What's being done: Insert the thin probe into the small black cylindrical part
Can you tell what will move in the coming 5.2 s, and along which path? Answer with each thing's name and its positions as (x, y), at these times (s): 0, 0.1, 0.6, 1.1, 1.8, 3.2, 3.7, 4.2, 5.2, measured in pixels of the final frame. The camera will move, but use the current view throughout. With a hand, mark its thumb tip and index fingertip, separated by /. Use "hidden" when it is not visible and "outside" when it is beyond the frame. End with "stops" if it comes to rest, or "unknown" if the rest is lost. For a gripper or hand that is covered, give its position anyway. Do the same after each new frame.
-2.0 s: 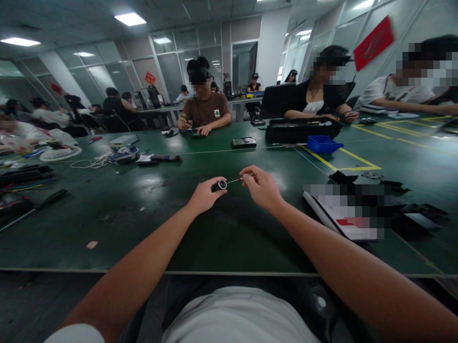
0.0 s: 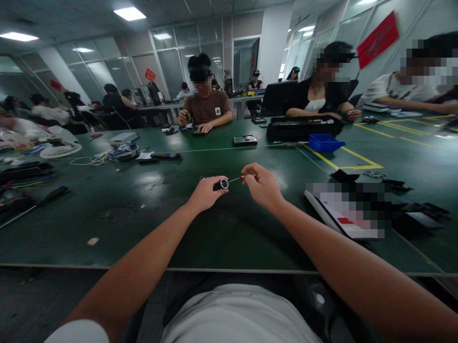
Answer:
right hand: (245, 174)/(241, 175) (243, 169)/(242, 179) (247, 169)/(242, 168) (253, 162)/(252, 168) (247, 165)/(246, 171) (244, 169)/(242, 175) (248, 168)/(244, 172) (253, 163)/(251, 169) (248, 165)/(243, 175)

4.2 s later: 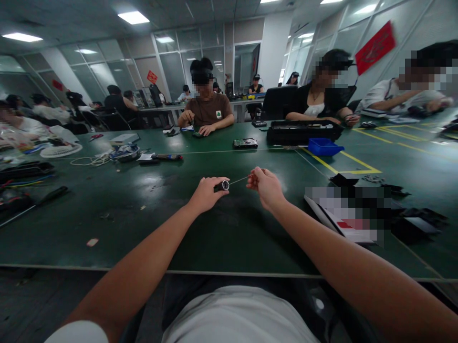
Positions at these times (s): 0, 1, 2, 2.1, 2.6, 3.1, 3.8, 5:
left hand: (228, 191)/(230, 180) (228, 192)/(229, 181) (227, 191)/(229, 181) (228, 192)/(230, 180) (227, 190)/(228, 179) (229, 193)/(230, 182) (227, 190)/(227, 180) (223, 189)/(219, 189)
right hand: (254, 166)/(252, 172) (249, 168)/(244, 178) (256, 167)/(252, 172) (255, 166)/(251, 172) (247, 169)/(245, 174) (253, 166)/(250, 172) (256, 166)/(253, 171) (253, 167)/(250, 174)

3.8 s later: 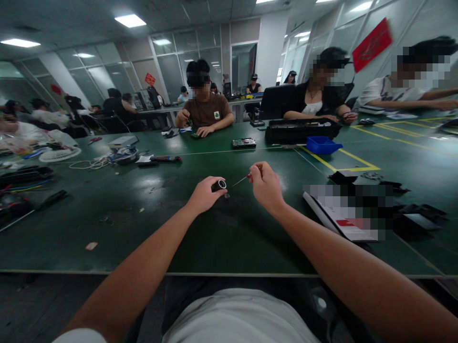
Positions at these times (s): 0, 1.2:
left hand: (225, 191)/(225, 181) (221, 190)/(218, 189)

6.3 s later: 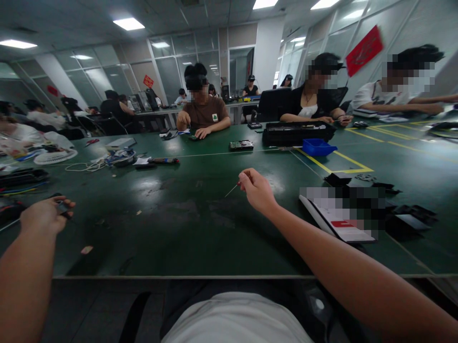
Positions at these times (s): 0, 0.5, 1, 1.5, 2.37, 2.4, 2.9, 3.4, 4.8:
small black cylindrical part with silver rim: (63, 209) (135, 195) (201, 183) (213, 190) (215, 190) (215, 190) (214, 189) stops

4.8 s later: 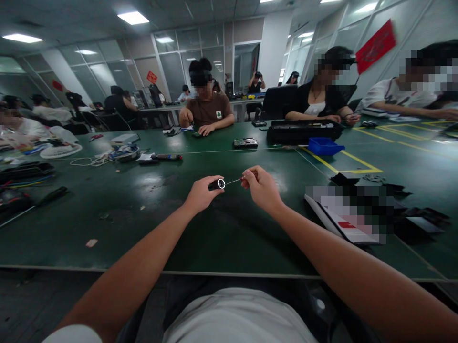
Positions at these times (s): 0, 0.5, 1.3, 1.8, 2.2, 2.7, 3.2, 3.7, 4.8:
right hand: (246, 170)/(244, 177) (246, 170)/(244, 176) (246, 167)/(244, 177) (245, 170)/(244, 177) (248, 170)/(243, 175) (253, 167)/(251, 172) (247, 170)/(244, 174) (249, 170)/(247, 174) (253, 168)/(251, 171)

